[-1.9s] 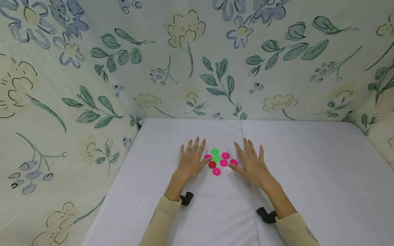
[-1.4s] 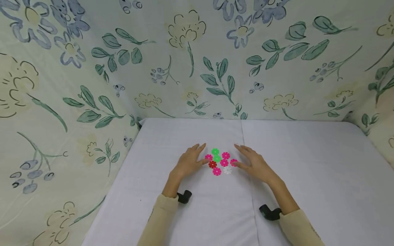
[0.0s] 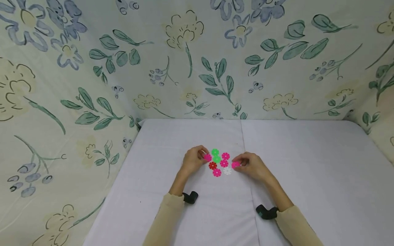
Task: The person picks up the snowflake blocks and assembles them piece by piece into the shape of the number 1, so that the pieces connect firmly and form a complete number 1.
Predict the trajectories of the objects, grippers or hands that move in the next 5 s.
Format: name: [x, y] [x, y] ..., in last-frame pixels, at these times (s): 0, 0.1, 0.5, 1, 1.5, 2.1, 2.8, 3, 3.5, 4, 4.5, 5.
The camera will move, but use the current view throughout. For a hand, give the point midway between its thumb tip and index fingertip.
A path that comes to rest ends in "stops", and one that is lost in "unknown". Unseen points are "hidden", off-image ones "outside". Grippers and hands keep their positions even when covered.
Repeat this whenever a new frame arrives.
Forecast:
pink snowflake block: [207, 158] [208, 157] [208, 157] [212, 157] [220, 157] [221, 156] [220, 156] [220, 156] [219, 155] [217, 155] [214, 157] [211, 158]
pink snowflake block: [236, 164] [236, 164] [236, 165] [235, 162] [230, 158] [228, 156] [227, 155] [226, 154] [225, 155] [224, 155] [222, 158] [217, 157]
left hand: [211, 158] [211, 157] [211, 157] [215, 158] [221, 158] [223, 158] [223, 157] [223, 156] [223, 156] [224, 156] [224, 157] [222, 158]
right hand: [238, 165] [238, 166] [240, 165] [239, 161] [235, 155] [234, 154] [232, 154] [232, 154] [230, 154] [230, 155] [229, 156] [234, 163]

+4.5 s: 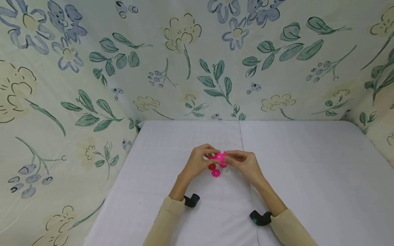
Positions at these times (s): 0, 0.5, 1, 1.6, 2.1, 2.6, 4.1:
white snowflake block: [226, 172] [226, 172] [226, 172] [226, 172] [226, 172] [226, 172] [226, 159]
right hand: [228, 156] [233, 163] [232, 169] [230, 173] [230, 173] [230, 174] [231, 158]

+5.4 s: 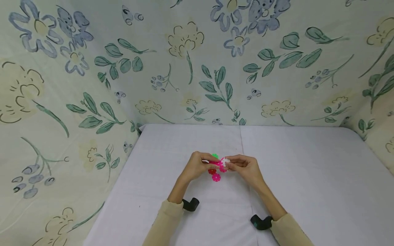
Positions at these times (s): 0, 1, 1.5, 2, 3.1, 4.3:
pink snowflake block: [214, 163] [213, 162] [212, 162] [210, 163] [205, 161] [204, 162]
pink snowflake block: [220, 164] [219, 165] hidden hidden [210, 161] [209, 162]
white snowflake block: [225, 162] [224, 163] [223, 162] [221, 162] [216, 161] [215, 162]
right hand: [230, 162] [229, 163] [229, 161] [230, 159] [229, 167] [226, 172]

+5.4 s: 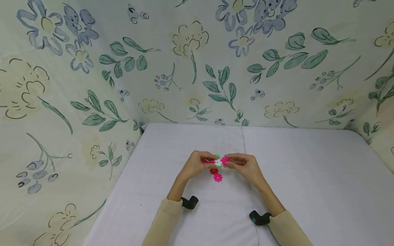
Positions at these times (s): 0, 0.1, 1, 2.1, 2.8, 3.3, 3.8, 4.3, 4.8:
white snowflake block: [219, 163] [218, 163] [218, 163] [216, 161] [211, 159] [209, 159] [210, 159] stops
pink snowflake block: [225, 161] [225, 161] [223, 162] [223, 160] [218, 159] [216, 158] [217, 159] stops
right hand: [229, 161] [229, 161] [227, 163] [227, 161] [235, 156] [235, 161] [230, 161] [232, 169] [232, 165]

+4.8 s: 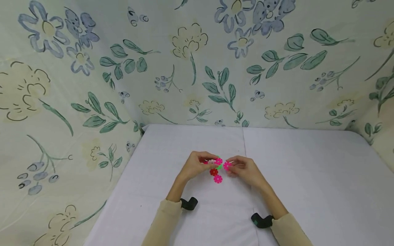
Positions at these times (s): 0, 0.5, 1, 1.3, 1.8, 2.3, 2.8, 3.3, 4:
pink snowflake block: [219, 161] [218, 162] [218, 162] [218, 162] [217, 164] [218, 164] [216, 162] [214, 162] [207, 160]
pink snowflake block: [227, 166] [226, 162] [224, 162] [224, 162] [223, 163] [222, 163] [222, 162] [220, 163] [213, 160]

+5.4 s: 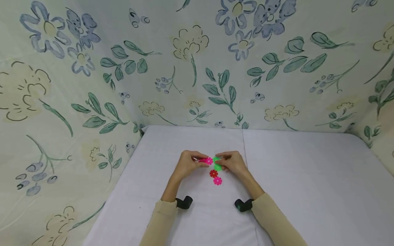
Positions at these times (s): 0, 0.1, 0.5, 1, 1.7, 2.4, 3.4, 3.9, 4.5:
pink snowflake block: [209, 161] [209, 161] [209, 162] [211, 162] [216, 165] [216, 164] [215, 166] [214, 164] [213, 163]
left hand: [212, 162] [212, 162] [212, 162] [213, 162] [218, 166] [219, 166] [220, 167] [223, 165] [224, 164]
right hand: [219, 159] [219, 160] [220, 162] [224, 163] stops

